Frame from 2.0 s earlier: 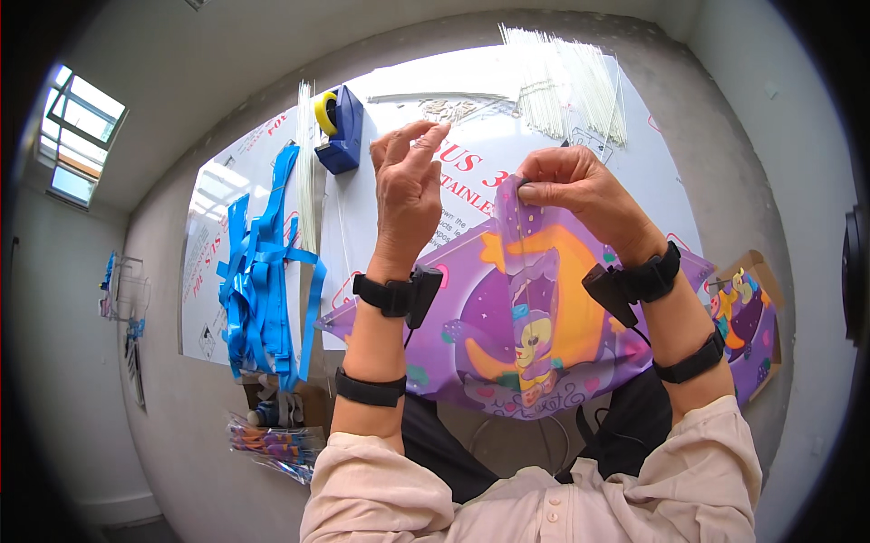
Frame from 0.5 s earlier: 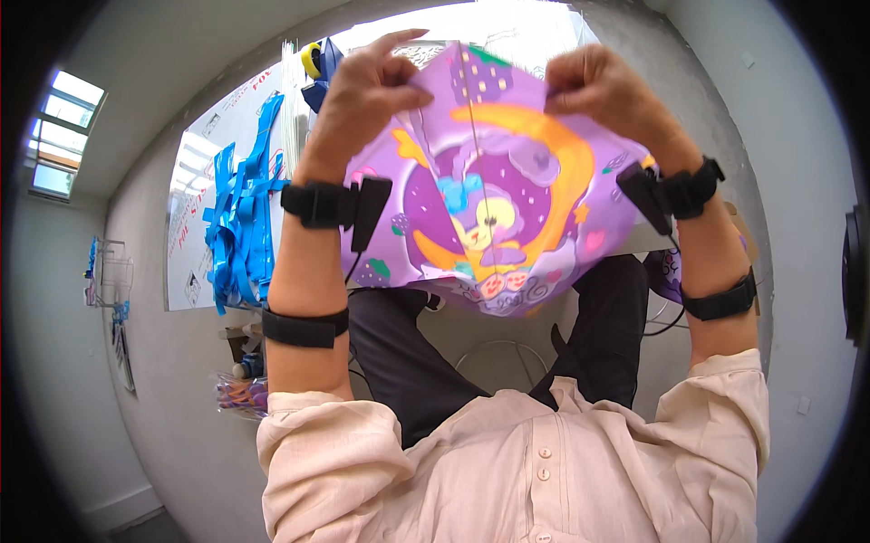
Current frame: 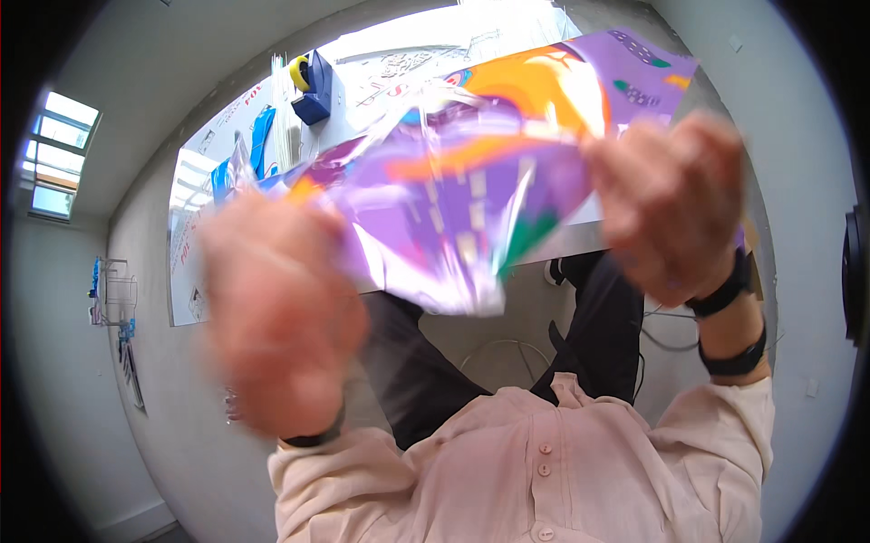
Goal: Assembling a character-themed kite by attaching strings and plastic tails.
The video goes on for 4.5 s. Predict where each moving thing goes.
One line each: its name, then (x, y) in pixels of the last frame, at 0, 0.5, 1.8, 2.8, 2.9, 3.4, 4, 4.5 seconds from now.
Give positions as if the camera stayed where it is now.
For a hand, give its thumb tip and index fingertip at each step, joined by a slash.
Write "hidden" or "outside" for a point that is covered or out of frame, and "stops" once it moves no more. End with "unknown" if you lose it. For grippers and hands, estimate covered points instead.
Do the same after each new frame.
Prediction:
purple cartoon kite: (455, 156) (452, 151) (453, 171) (451, 171) (451, 171) (450, 166) (452, 144) (448, 134)
left hand: (290, 220)/(235, 183) (434, 257)/(445, 221) (466, 276)/(467, 285) (470, 283)/(467, 283) (472, 284)/(469, 284) (474, 271)/(469, 265) (474, 218)/(467, 210) (461, 179)/(443, 187)
right hand: (596, 165)/(605, 173) (503, 244)/(498, 235) (471, 253)/(474, 247) (469, 267)/(470, 244) (469, 265)/(472, 243) (484, 261)/(472, 254) (482, 206)/(474, 196) (478, 173)/(466, 169)

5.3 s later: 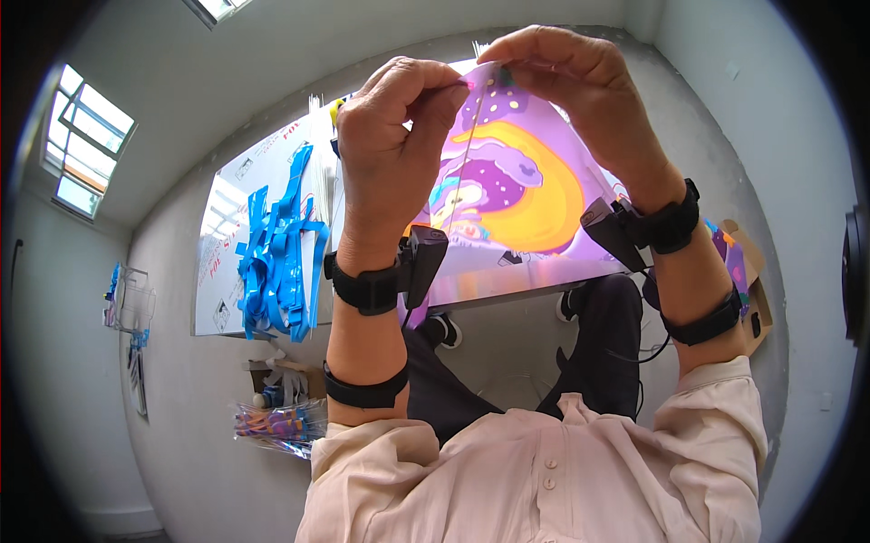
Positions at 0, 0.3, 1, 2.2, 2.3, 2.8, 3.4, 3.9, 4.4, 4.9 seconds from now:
purple cartoon kite: (483, 210) (499, 225) (508, 272) (557, 280) (537, 283) (464, 267) (512, 254) (508, 237) stops
left hand: (459, 95)/(457, 82) (470, 87)/(471, 72) (486, 106)/(484, 94) (407, 248)/(416, 228) (397, 229)/(402, 218) (374, 199)/(375, 203) (409, 202)/(406, 196) (435, 302)/(433, 297) (500, 369)/(495, 359) (446, 311)/(444, 311)
right hand: (511, 66)/(492, 62) (506, 42)/(489, 48) (486, 83)/(504, 85) (598, 116)/(587, 117) (601, 135)/(584, 131) (581, 220)/(558, 205) (599, 166)/(602, 164) (515, 328)/(541, 310) (480, 494)/(497, 495) (582, 301)/(578, 290)

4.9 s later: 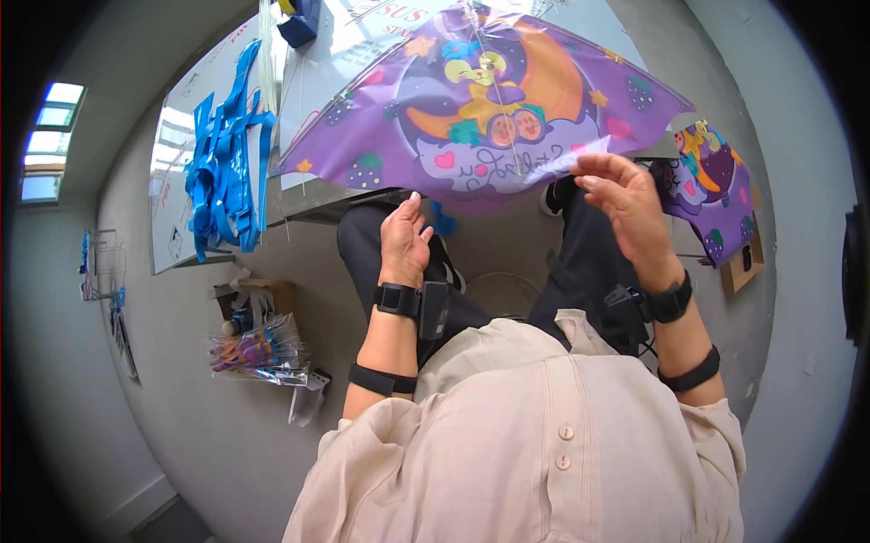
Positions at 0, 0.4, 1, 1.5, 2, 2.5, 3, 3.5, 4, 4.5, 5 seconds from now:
purple cartoon kite: (492, 106) (494, 100) (497, 117) (475, 112) (507, 91) (355, 132) (404, 204) (493, 67) (493, 131) (517, 141) (497, 116)
left hand: (416, 190)/(415, 193) (448, 181)/(453, 181) (321, 170)/(341, 160) (289, 159)/(305, 150) (433, 137)/(441, 99) (276, 139)/(268, 124) (308, 108)/(336, 75) (242, 105)/(244, 57) (298, 74)/(303, 66) (311, 86)/(314, 79) (287, 210)/(261, 167)
right hand: (592, 177)/(586, 163) (505, 214)/(532, 159) (489, 230)/(474, 205) (608, 91)/(623, 67) (451, 17)/(459, 46) (579, 184)/(552, 152) (721, 151)/(717, 130) (739, 73)/(734, 73) (683, 82)/(684, 87) (711, 74)/(711, 71) (459, 207)/(442, 129)

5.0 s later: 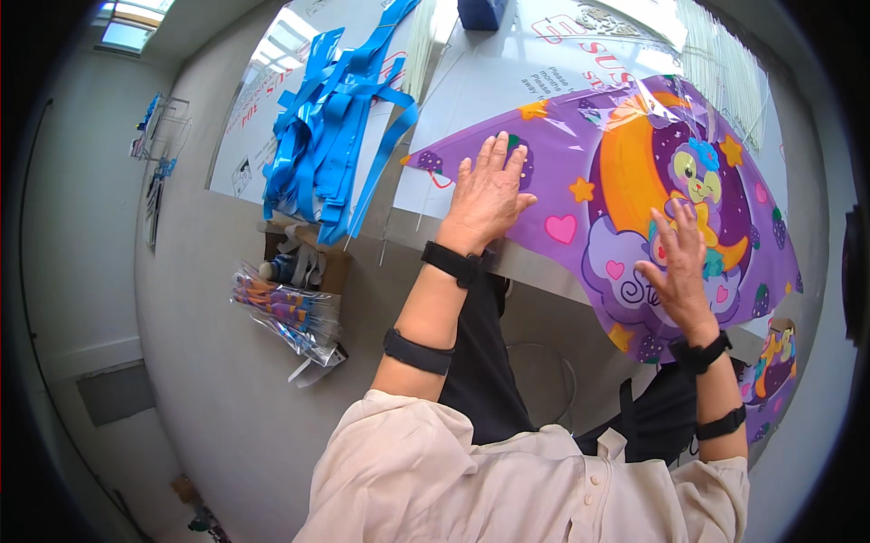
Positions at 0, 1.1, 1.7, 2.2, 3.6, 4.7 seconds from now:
blue plastic tail ribbon: (378, 163) (416, 193) (456, 409) (465, 404) (505, 422) (512, 419)
left hand: (529, 195)/(519, 149) (423, 199)/(418, 208) (406, 395)/(426, 369) (459, 346)/(464, 342) (512, 376)/(518, 385) (513, 383)/(516, 378)
right hand: (643, 260)/(657, 211) (498, 220)/(478, 241) (440, 266)/(426, 249) (488, 370)/(491, 355) (535, 383)/(534, 387) (532, 382)/(536, 399)

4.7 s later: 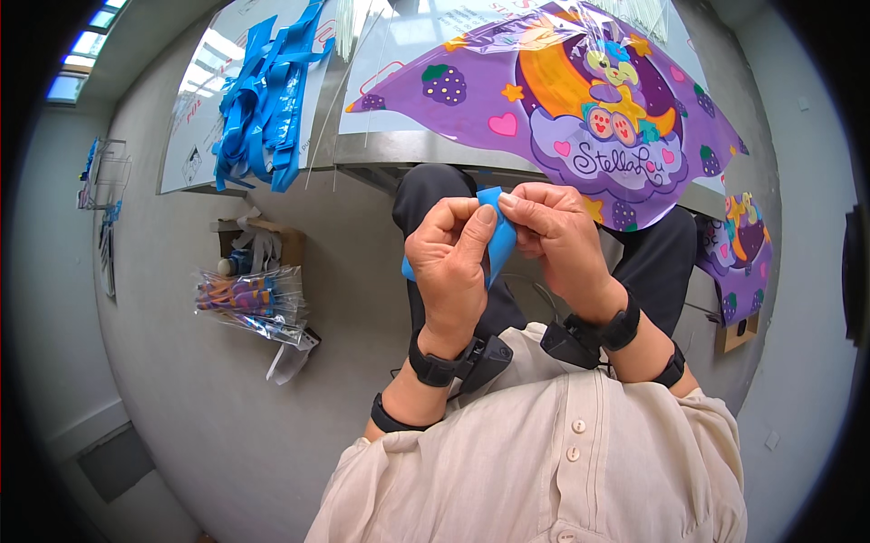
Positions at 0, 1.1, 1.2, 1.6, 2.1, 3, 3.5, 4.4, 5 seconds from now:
blue plastic tail ribbon: (499, 244) (508, 209) (510, 207) (511, 203) (519, 210) (514, 238) (491, 201) (457, 157) (427, 174)
left hand: (489, 207)/(490, 206) (504, 221)/(509, 203) (503, 219)/(508, 203) (504, 220)/(509, 206) (509, 228)/(520, 212) (510, 221)/(514, 223) (392, 200)/(408, 184) (402, 164)/(424, 172) (425, 204)/(400, 173)
right hand: (506, 200)/(516, 221) (525, 192)/(520, 209) (526, 193)/(519, 208) (529, 185)/(521, 211) (535, 185)/(535, 221) (520, 202)/(526, 229) (619, 136)/(615, 144) (529, 117)/(524, 129) (430, 180)/(433, 194)

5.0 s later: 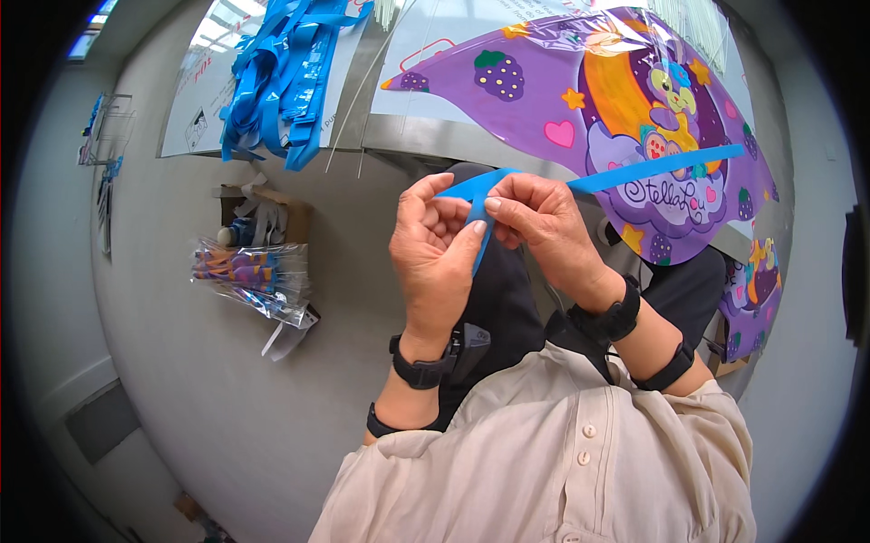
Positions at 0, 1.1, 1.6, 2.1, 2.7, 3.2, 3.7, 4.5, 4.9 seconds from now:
purple cartoon kite: (655, 129) (655, 129) (644, 114) stops
blue plastic tail ribbon: (487, 187) (474, 245) (475, 236) (485, 233) (491, 228) (492, 230) (492, 231) (490, 234) (475, 244)
left hand: (479, 222)/(454, 181) (355, 136)/(341, 116) (388, 131)/(377, 124) (414, 109)/(411, 108) (414, 111)/(414, 114) (411, 114)/(413, 115) (417, 118)/(415, 119) (413, 143)/(408, 138) (398, 225)/(387, 216)
right hand: (490, 196)/(489, 211) (509, 139)/(507, 96) (460, 98)/(445, 56) (466, 118)/(443, 91) (467, 126)/(427, 102) (459, 127)/(427, 105) stops

